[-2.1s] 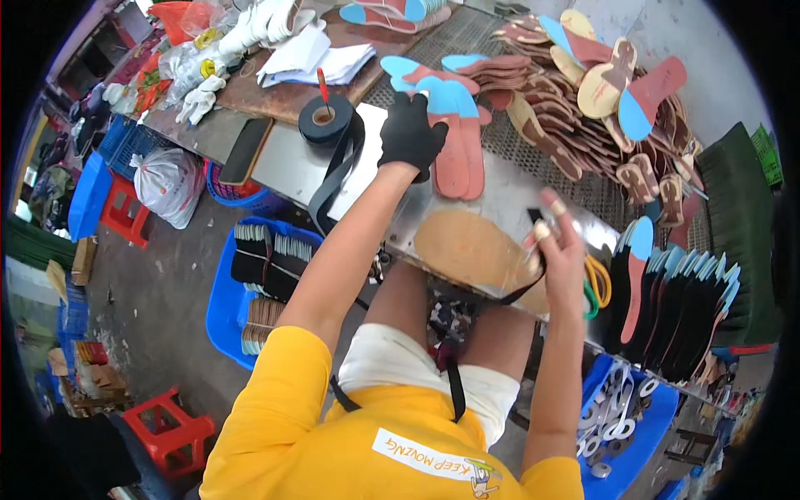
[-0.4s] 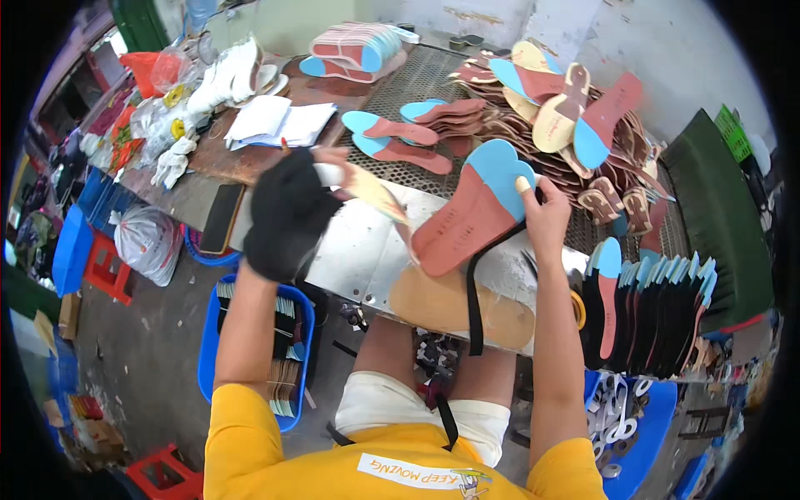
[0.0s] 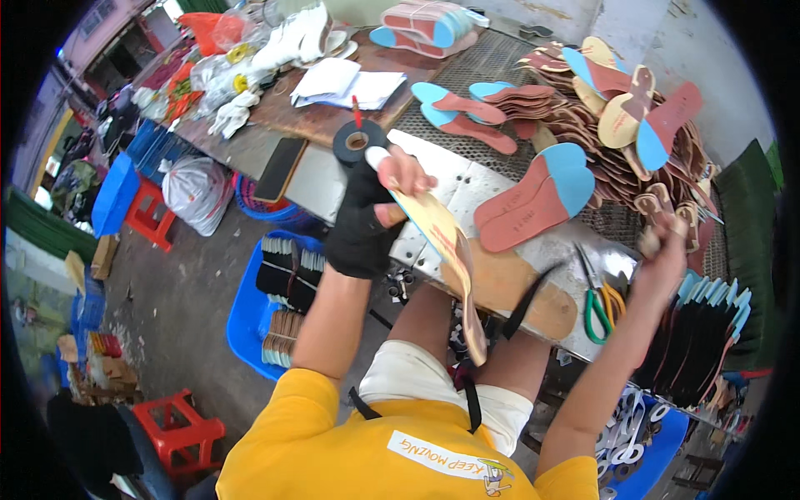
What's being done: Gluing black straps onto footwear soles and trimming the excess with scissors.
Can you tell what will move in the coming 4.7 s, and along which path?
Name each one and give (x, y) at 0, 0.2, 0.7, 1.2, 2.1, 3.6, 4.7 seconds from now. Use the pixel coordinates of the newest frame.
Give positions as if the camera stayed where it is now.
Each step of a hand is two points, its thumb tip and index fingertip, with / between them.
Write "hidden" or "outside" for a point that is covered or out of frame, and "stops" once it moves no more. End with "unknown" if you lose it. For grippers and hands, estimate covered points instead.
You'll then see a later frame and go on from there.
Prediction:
pink and blue insole with tan reverse: (448, 244) (453, 301) (494, 308) (520, 280) (521, 284) (527, 284) (535, 290)
short black strap: (530, 297) (548, 380) (543, 374) (539, 368) (539, 362) (550, 278) (561, 294)
left hand: (399, 214)/(389, 185) (403, 268)/(407, 231) (467, 291)/(453, 262) (453, 266)/(445, 266) (416, 268)/(420, 287) (516, 279)/(518, 260) (530, 275)/(545, 264)
right hand: (672, 224)/(662, 214) (712, 359)/(722, 327) (587, 391)/(585, 383) (546, 328)/(549, 319) (550, 322)/(552, 313) (538, 275)/(543, 266) (551, 290)/(562, 289)

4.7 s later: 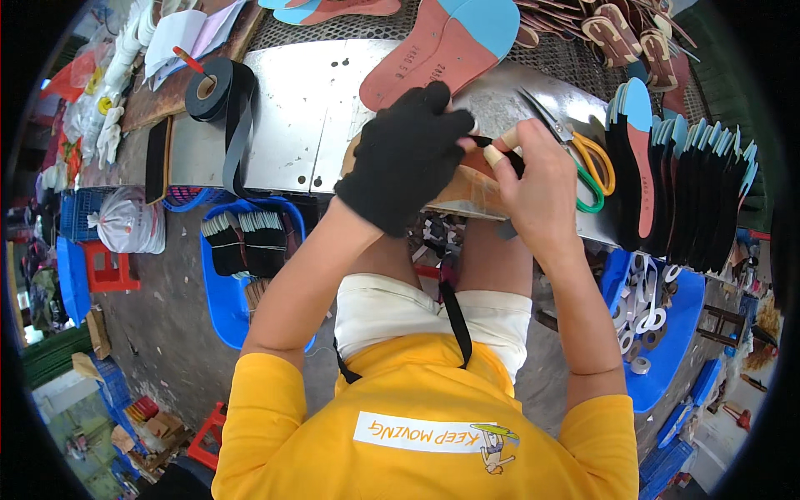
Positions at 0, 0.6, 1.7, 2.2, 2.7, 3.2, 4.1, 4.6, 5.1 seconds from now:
pink and blue insole with tan reverse: (470, 162) (488, 166) (463, 253) (496, 226) (485, 185) (441, 202) (370, 277) (383, 284) (416, 245)
short black strap: (510, 157) (537, 174) (511, 153) (485, 100) (486, 41) (386, 63) (314, 196) (305, 185) (341, 117)
scissors with green and yellow handles: (572, 150) (572, 150) (572, 150) (572, 150) (572, 150) (572, 150) (515, 319) (483, 343) (597, 238)
left hand: (454, 145)/(470, 124) (494, 156)/(503, 143) (490, 226)/(488, 213) (495, 174)/(493, 155) (491, 158)/(494, 137) (456, 181)/(470, 175) (351, 250)/(367, 239) (375, 258)/(389, 245) (455, 257)/(449, 232)
right hand: (495, 156)/(510, 151) (553, 187)/(555, 175) (577, 255)/(571, 248) (516, 238)/(533, 227) (502, 224)/(506, 215) (525, 238)/(521, 221) (502, 328)/(516, 293) (469, 353)/(489, 327) (503, 246)/(516, 236)

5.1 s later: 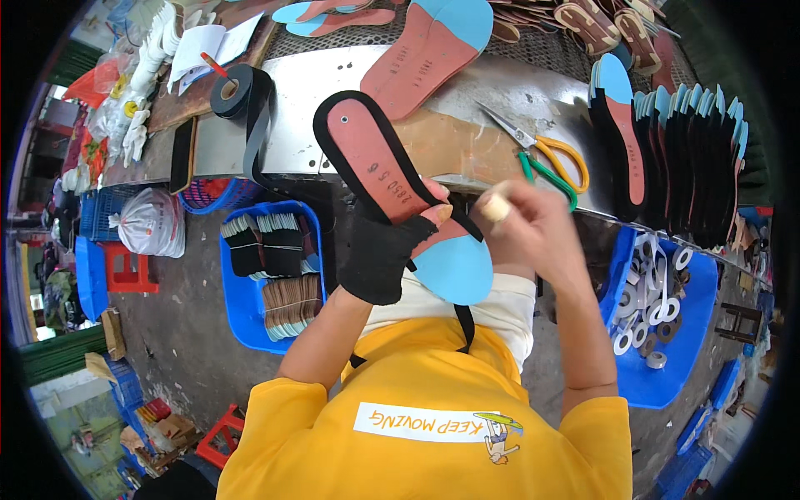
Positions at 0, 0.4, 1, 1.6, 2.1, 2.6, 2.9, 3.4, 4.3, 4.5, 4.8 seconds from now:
pink and blue insole with tan reverse: (406, 203) (442, 194) (457, 220) (480, 176) (477, 186) (486, 176) (479, 175) (455, 176) (612, 118) stops
short black strap: (340, 97) (432, 81) (473, 120) (505, 93) (506, 110) (523, 101) (513, 95) hidden hidden hidden hidden
roll of black strap: (234, 91) (234, 91) (234, 91) (234, 91) (234, 91) (234, 91) (234, 91) (234, 91) (226, 93) (207, 97) (206, 100)
long black strap with grey backing: (256, 144) (256, 144) (256, 144) (256, 144) (256, 144) (256, 144) (256, 144) (256, 144) (265, 111) (291, 135) (363, 192)
left hand: (441, 213)/(435, 191) (436, 180)/(434, 168) (460, 216)/(463, 196) (470, 221)/(468, 167) (459, 229)/(460, 170) (452, 240)/(454, 209) (441, 244)/(450, 203) (392, 185)/(452, 184) (284, 141)/(263, 141) (330, 184)/(309, 179) (341, 214)/(337, 200)
right hand: (488, 206)/(502, 199) (462, 214)/(484, 212) (446, 143)/(463, 117) (517, 107)/(512, 113) (523, 114)/(515, 121) (496, 129)/(515, 88) (486, 129)/(509, 78) (525, 167)/(521, 139) (493, 180)/(487, 162) (401, 182)/(393, 183) (390, 140)/(378, 141)

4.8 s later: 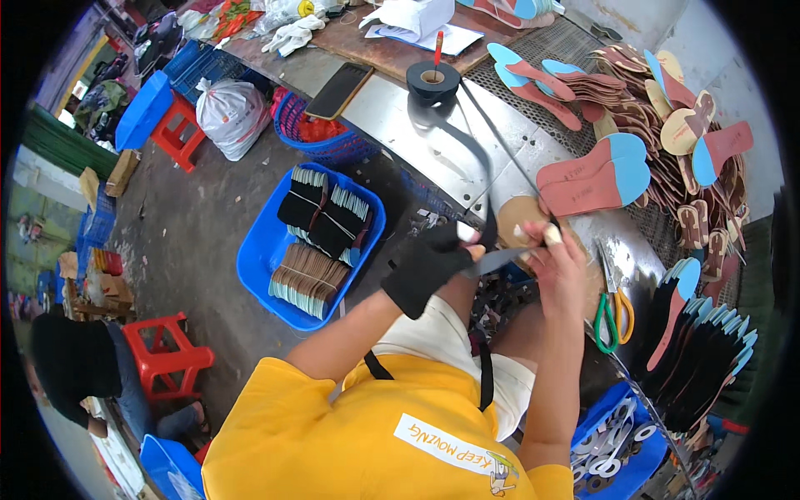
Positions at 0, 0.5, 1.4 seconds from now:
long black strap with grey backing: (506, 256) (532, 270) (553, 431)
left hand: (482, 261)/(481, 246) (550, 426)/(558, 419) (489, 238)/(514, 248)
right hand: (546, 233)/(533, 225) (576, 362)/(568, 335) (664, 487)/(673, 465)

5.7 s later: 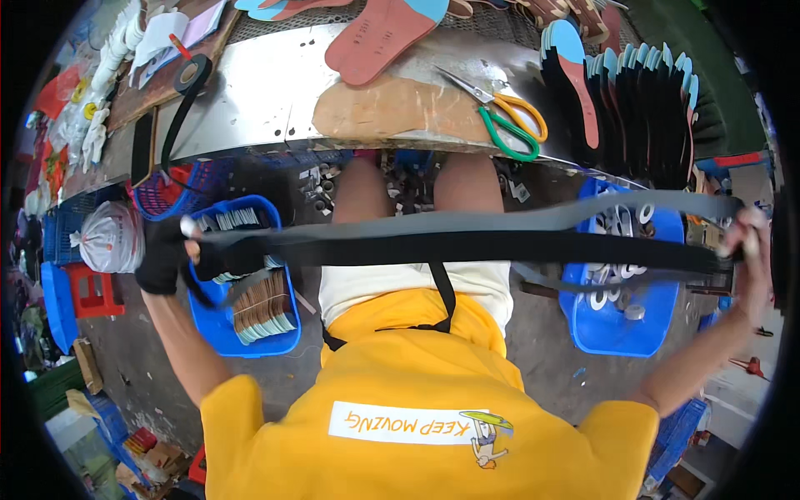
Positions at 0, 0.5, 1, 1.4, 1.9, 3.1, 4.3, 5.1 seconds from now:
long black strap with grey backing: (456, 244) (443, 235) (406, 232) (338, 277) (368, 263) (366, 217) (475, 234) (522, 164)
left hand: (195, 246)/(193, 237) (275, 242)/(266, 226) (352, 312)/(349, 300) (320, 329)/(313, 314) (282, 331)/(280, 326) (256, 280)/(256, 279) (338, 288)/(329, 272) (426, 215)/(420, 155)
right hand: (746, 237)/(739, 211) (612, 229)/(603, 224) (570, 266)/(576, 248) (366, 264)/(355, 247) (443, 215)/(449, 217) (488, 181)/(495, 183) (678, 168)/(675, 165) (563, 173)/(554, 157)

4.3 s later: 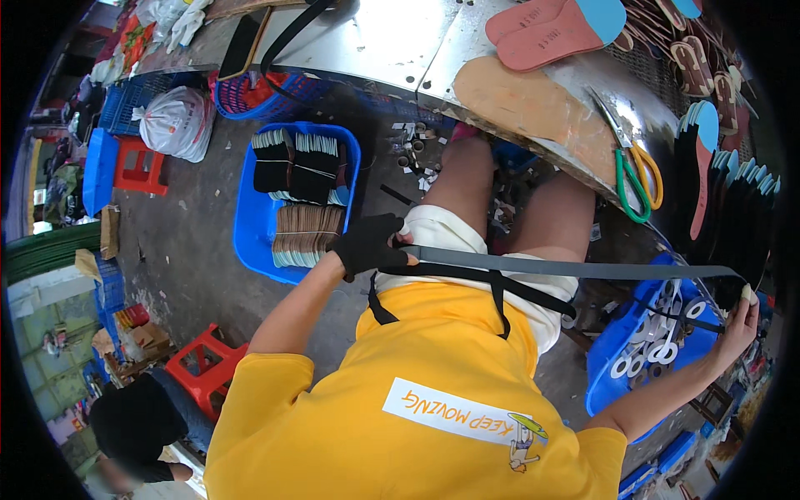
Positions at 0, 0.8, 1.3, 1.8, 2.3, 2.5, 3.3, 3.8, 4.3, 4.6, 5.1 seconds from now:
long black strap with grey backing: (562, 267) (661, 248) (495, 201) (451, 188) (527, 227) (580, 233) (573, 238) (481, 176) (514, 212) (523, 207) (596, 290)
left hand: (406, 258)/(401, 238) (543, 238)/(563, 177) (337, 223)/(332, 136) (327, 198)/(332, 146) (400, 224)/(408, 197) (543, 261)/(577, 209) (412, 137)/(416, 133) (375, 102)/(383, 112) (415, 248)/(407, 229) (456, 296)/(478, 266) (560, 289)/(562, 270)
right hand: (745, 297)/(744, 292) (689, 277)/(686, 256) (586, 256)/(587, 237) (531, 231)/(536, 210) (592, 252)/(597, 233) (600, 259)/(610, 236) (696, 363)/(698, 361) (556, 263)/(562, 245) (603, 255)/(609, 244) (500, 264)/(487, 235) (622, 373)/(625, 291)

